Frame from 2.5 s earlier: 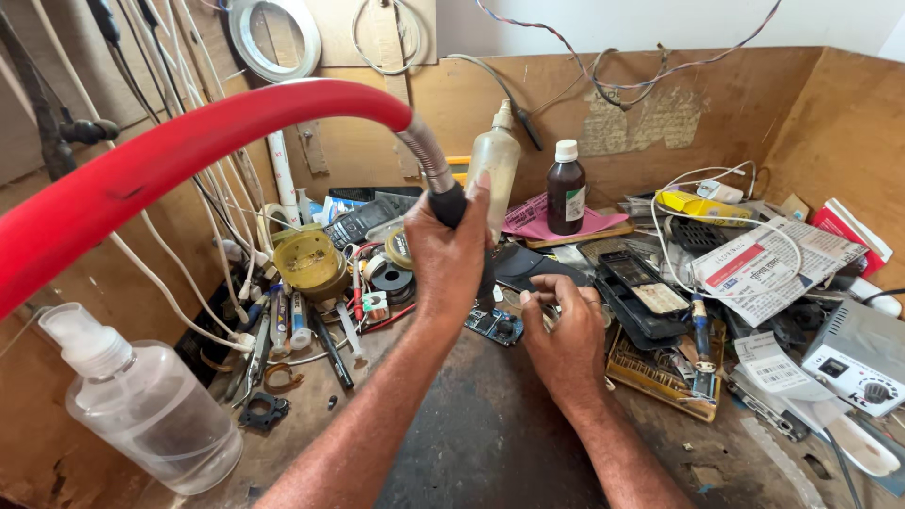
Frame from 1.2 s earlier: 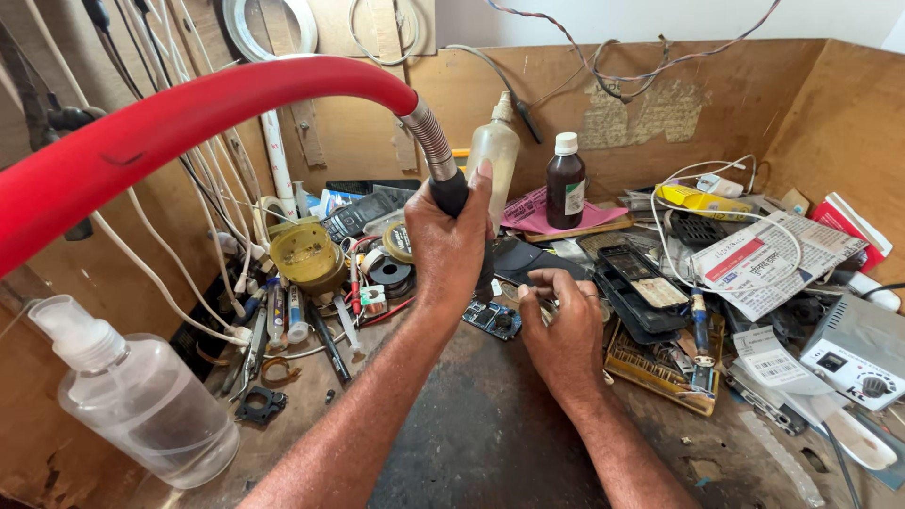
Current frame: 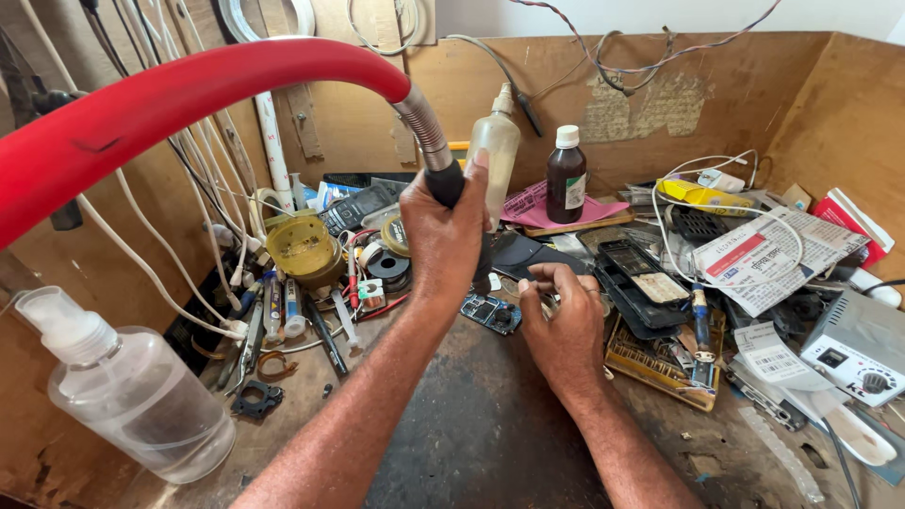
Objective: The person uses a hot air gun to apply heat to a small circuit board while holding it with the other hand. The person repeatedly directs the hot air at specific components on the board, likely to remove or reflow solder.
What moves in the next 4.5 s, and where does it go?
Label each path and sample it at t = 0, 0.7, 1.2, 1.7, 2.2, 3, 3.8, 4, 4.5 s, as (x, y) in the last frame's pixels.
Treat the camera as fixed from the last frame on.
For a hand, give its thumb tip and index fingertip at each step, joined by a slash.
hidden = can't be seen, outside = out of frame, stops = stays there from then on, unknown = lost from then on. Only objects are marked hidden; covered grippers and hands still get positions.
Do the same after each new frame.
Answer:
hot air gun with red hose: (445, 187) (452, 190) (436, 195) (441, 189) (444, 197) (444, 199) (442, 189) (431, 199) (435, 197)
left hand: (481, 158)/(480, 198) (488, 163)/(484, 203) (472, 168)/(471, 209) (477, 162)/(474, 202) (481, 172)/(476, 212) (482, 173)/(478, 213) (479, 163)/(476, 202) (467, 172)/(468, 208) (474, 172)/(468, 213)

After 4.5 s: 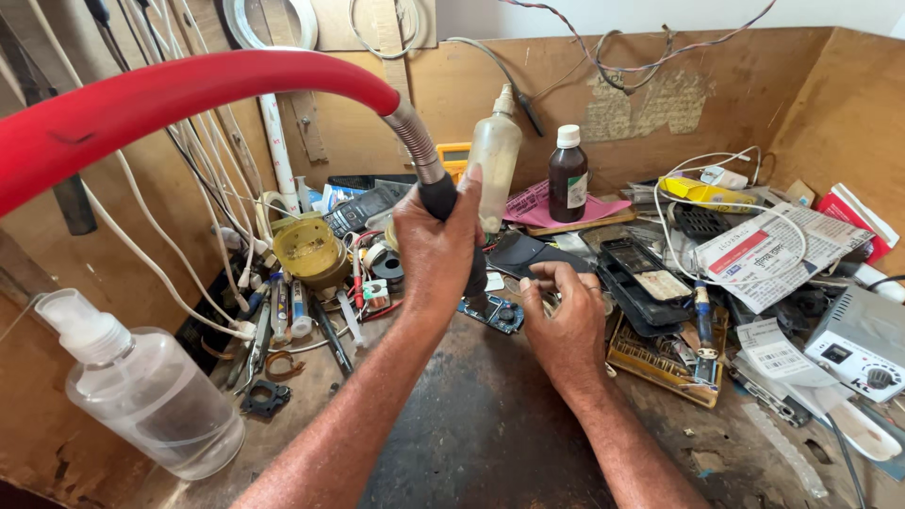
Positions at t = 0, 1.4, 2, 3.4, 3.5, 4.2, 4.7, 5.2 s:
hot air gun with red hose: (438, 198) (435, 194) (434, 194) (432, 199) (440, 199) (437, 190) (426, 184) (413, 187)
left hand: (476, 172)/(471, 213) (471, 167)/(470, 207) (472, 169)/(471, 207) (469, 172)/(469, 207) (478, 173)/(471, 214) (473, 165)/(471, 203) (460, 162)/(462, 197) (447, 159)/(450, 197)
right hand: (527, 285)/(537, 276) (527, 283)/(537, 273) (527, 283)/(537, 274) (526, 284)/(537, 274) (528, 283)/(538, 273) (526, 283)/(537, 273) (528, 284)/(538, 276) (489, 325)/(506, 279)

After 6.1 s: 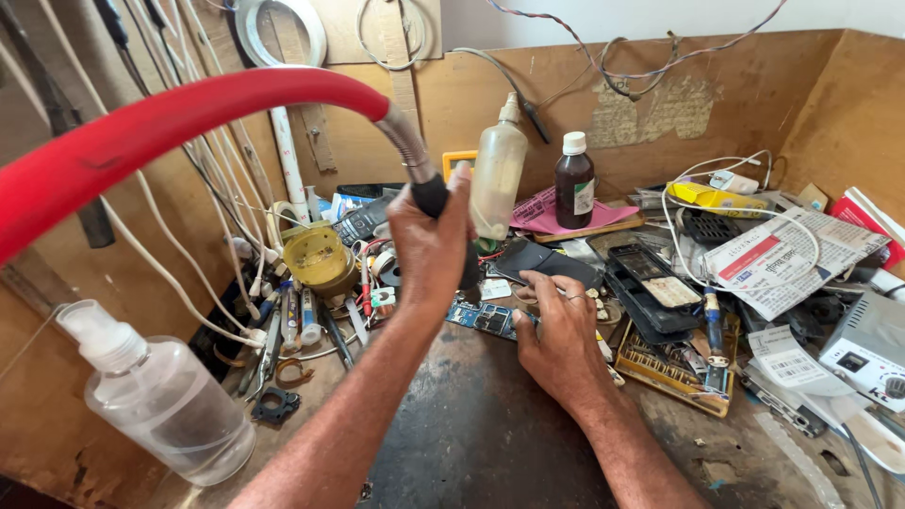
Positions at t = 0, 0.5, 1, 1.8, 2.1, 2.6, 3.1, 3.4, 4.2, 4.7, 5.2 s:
hot air gun with red hose: (430, 197) (436, 197) (438, 199) (432, 200) (412, 194) (417, 198) (433, 200) (423, 194) (431, 194) stops
left hand: (465, 174)/(465, 206) (469, 172)/(467, 208) (470, 174)/(468, 207) (466, 175)/(464, 207) (445, 166)/(446, 202) (449, 173)/(451, 205) (465, 174)/(463, 209) (456, 166)/(456, 202) (464, 169)/(462, 200) (459, 169)/(459, 201) (464, 174)/(462, 209)

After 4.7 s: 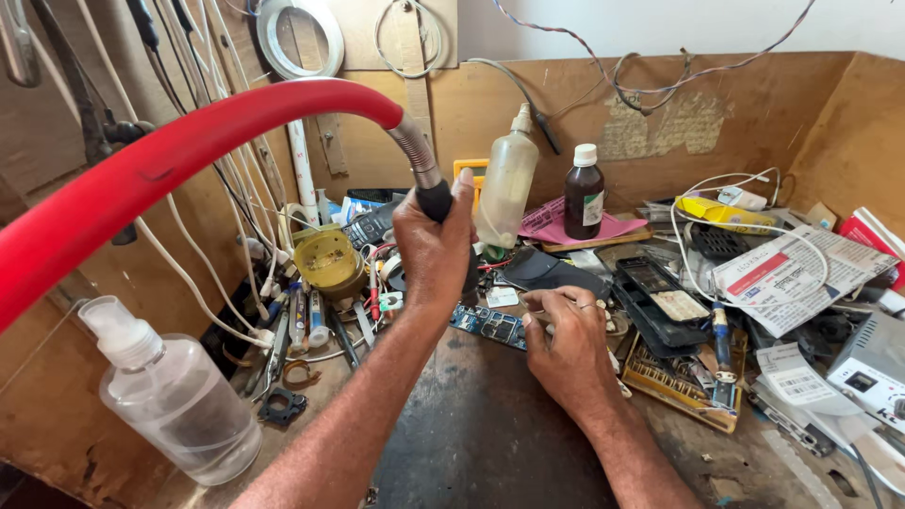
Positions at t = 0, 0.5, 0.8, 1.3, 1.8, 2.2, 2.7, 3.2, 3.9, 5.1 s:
hot air gun with red hose: (434, 202) (439, 207) (451, 203) (454, 218) (444, 214) (442, 214) (441, 215) (458, 220) (458, 216) (468, 210)
left hand: (470, 177)/(468, 209) (474, 182)/(471, 217) (489, 180)/(487, 213) (490, 192)/(484, 224) (480, 187)/(478, 223) (478, 189)/(477, 224) (479, 190)/(478, 225) (493, 194)/(487, 229) (495, 191)/(491, 225) (504, 186)/(498, 220)
right hand: (527, 321)/(527, 300) (526, 320)/(527, 300) (528, 319)/(528, 299) (527, 319)/(528, 298) (529, 319)/(530, 299) (528, 318)/(529, 298) (527, 319)/(528, 300) (530, 318)/(529, 298) (531, 318)/(530, 296) (537, 320)/(543, 284)

